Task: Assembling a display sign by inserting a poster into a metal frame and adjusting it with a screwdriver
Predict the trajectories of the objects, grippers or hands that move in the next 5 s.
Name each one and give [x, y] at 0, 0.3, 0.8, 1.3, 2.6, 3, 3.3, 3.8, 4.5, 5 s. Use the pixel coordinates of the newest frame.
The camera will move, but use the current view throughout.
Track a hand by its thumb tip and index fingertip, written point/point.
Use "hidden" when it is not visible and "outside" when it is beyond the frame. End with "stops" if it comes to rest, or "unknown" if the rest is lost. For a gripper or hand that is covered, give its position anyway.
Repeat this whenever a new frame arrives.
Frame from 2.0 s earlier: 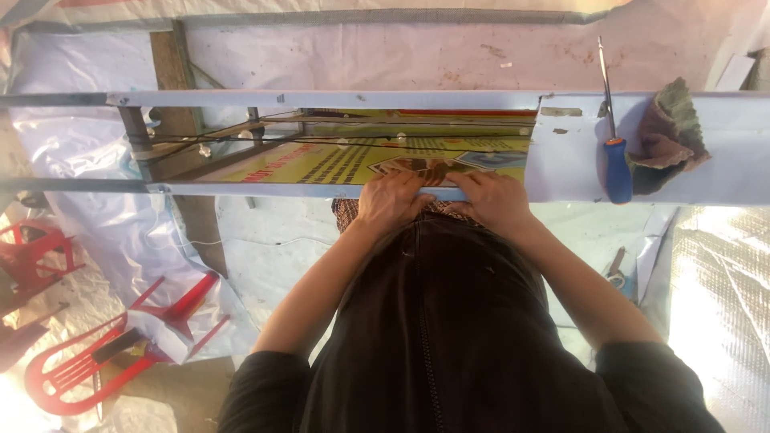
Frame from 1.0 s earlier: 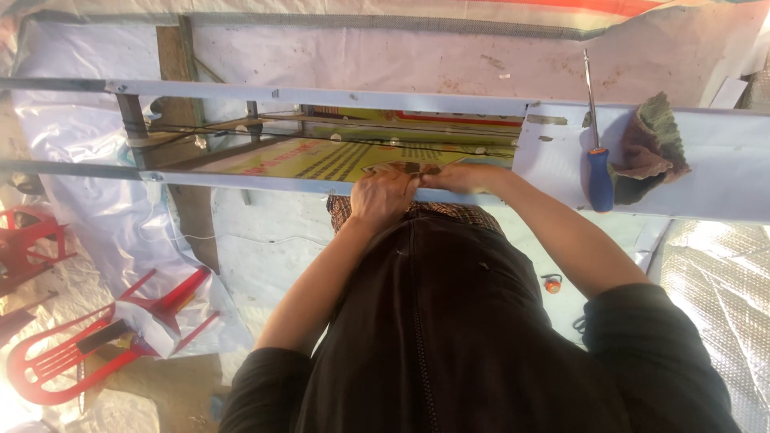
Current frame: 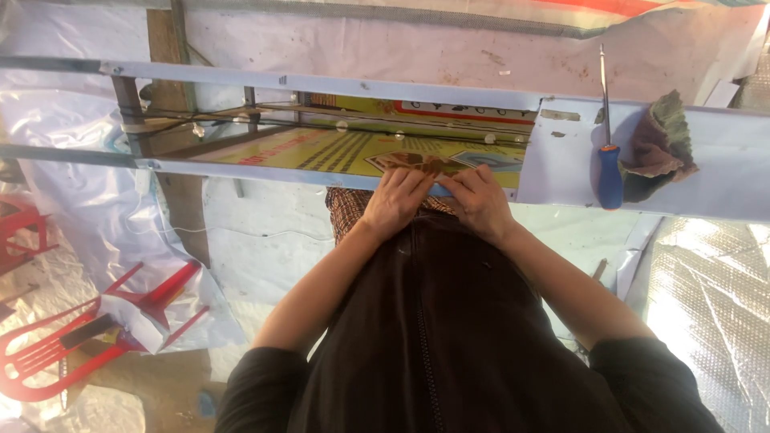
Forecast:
left hand: [425, 188]/[435, 178] [428, 194]/[433, 180] [429, 191]/[432, 179] [429, 183]/[426, 180] [357, 169]/[356, 177] [334, 176]/[337, 170] [336, 181]/[336, 171] [294, 182]/[298, 173] [298, 171]/[300, 169] [304, 176]/[306, 171]
right hand: [439, 197]/[441, 181] [447, 203]/[452, 180] [446, 200]/[451, 178] [442, 198]/[449, 183] [357, 189]/[362, 175] [354, 184]/[363, 170] [345, 186]/[353, 169] [337, 184]/[347, 172] [314, 183]/[321, 167] [319, 185]/[319, 166]

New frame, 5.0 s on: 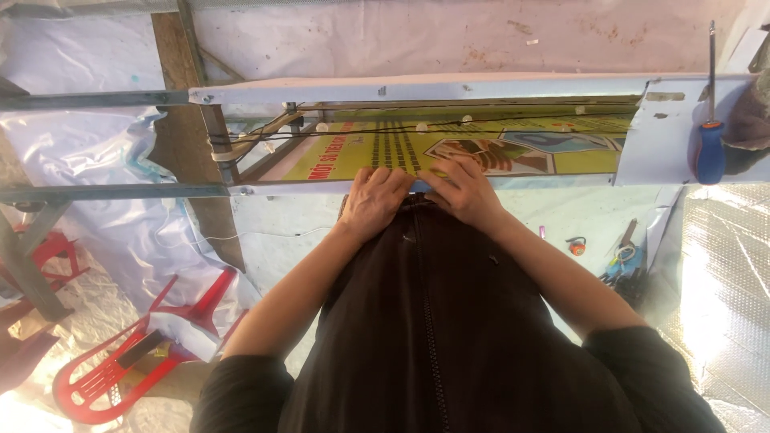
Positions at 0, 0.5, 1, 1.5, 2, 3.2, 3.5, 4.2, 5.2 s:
left hand: [409, 187]/[408, 181] [367, 194]/[370, 181] [370, 193]/[367, 182] [323, 196]/[320, 184] [320, 192]/[322, 180] [292, 198]/[286, 182] [293, 186]/[286, 182] [290, 183]/[287, 178] [300, 195]/[277, 186]
right hand: [421, 193]/[422, 175] [424, 192]/[430, 178] [387, 195]/[388, 177] [370, 196]/[374, 176] [336, 195]/[343, 179] [293, 177]/[327, 194] [297, 172]/[328, 193] [296, 177]/[323, 191] [318, 198]/[321, 186]

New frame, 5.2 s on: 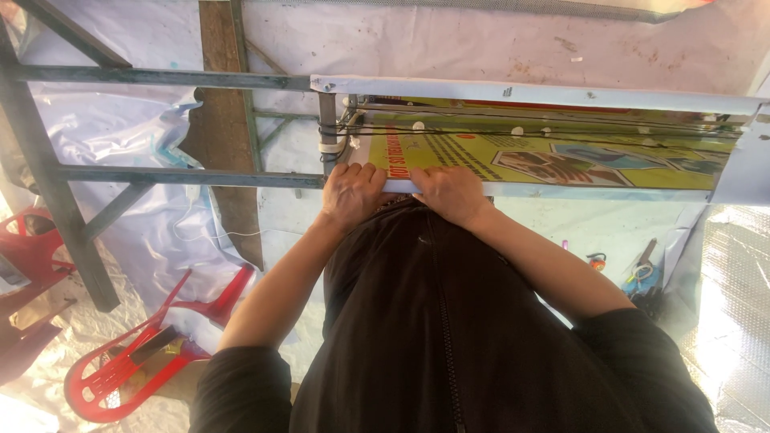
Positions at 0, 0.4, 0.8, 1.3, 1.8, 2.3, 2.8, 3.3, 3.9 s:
left hand: [399, 191]/[376, 182] [396, 191]/[375, 183] [394, 190]/[374, 181] [442, 201]/[434, 176] [453, 203]/[435, 178] [569, 202]/[573, 178] [626, 191]/[591, 186] [631, 190]/[595, 190] [650, 205]/[658, 186]
right hand: [414, 196]/[422, 184] [408, 198]/[420, 181] [406, 200]/[418, 182] [461, 200]/[483, 181] [522, 189]/[540, 163] [625, 183]/[628, 182] [632, 184]/[630, 191] [672, 179]/[663, 195] [701, 205]/[712, 193]

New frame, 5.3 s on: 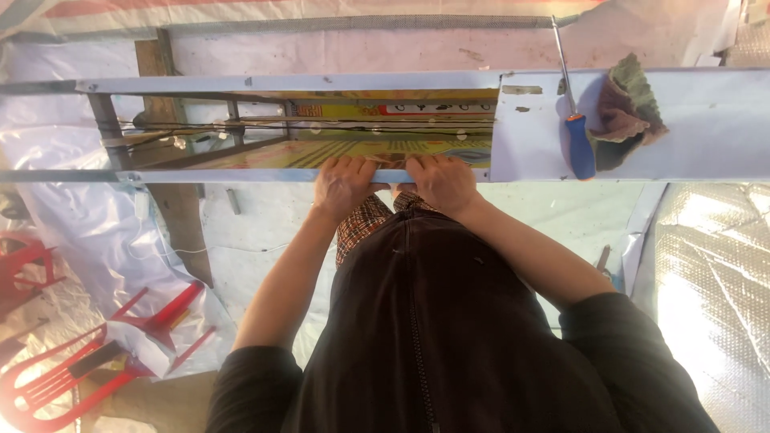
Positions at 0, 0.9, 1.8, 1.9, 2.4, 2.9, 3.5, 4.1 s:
blue and orange handled screwdriver: [573, 112] [575, 111] [459, 148] [451, 167] [407, 180] [357, 191] [316, 185] [390, 234]
left hand: [385, 187]/[368, 172] [387, 183]/[377, 154] [327, 196]/[322, 169] [335, 195]/[336, 168] [349, 196]/[368, 170] [304, 190]/[287, 160] [306, 182]/[286, 172] [274, 159]/[262, 141]
right hand: [403, 187]/[416, 166] [565, 121]/[593, 94] [423, 182]/[432, 156] [406, 185]/[422, 167] [368, 175]/[375, 168] [314, 182]/[321, 176] [283, 178]/[288, 172] [354, 228]/[361, 224]

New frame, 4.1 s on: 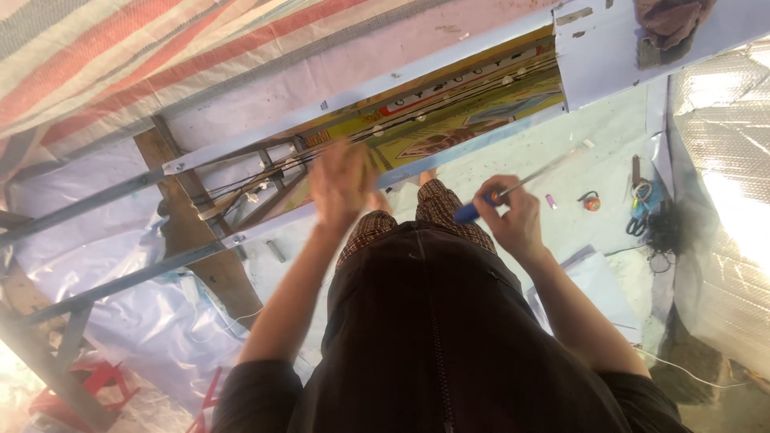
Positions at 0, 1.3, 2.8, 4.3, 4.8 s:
blue and orange handled screwdriver: [511, 189] [511, 181] [762, 37] [710, 50] [727, 53]
left hand: [381, 163]/[363, 150] [375, 150]/[358, 116] [578, 108]/[570, 75] [600, 104]/[632, 78] [533, 150]/[564, 112]
right hand: [477, 196]/[483, 190] [486, 200]/[494, 182] [711, 64]/[707, 70] [679, 38]/[663, 38] [687, 39]/[671, 37]

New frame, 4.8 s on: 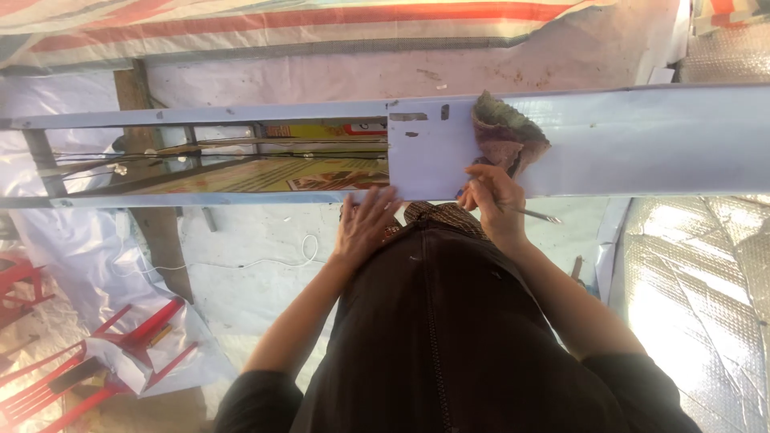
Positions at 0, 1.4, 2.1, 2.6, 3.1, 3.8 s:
blue and orange handled screwdriver: [503, 207] [566, 197] [537, 244] [466, 220] [464, 212] [454, 212]
left hand: [382, 222]/[405, 200] [408, 207]/[428, 189] [426, 205]/[461, 199] [414, 209]/[446, 195] stops
right hand: [474, 181]/[465, 173] [530, 171]/[521, 162] [511, 236]/[503, 229] [467, 227]/[463, 226] [466, 228]/[460, 223] [457, 230]/[450, 231]

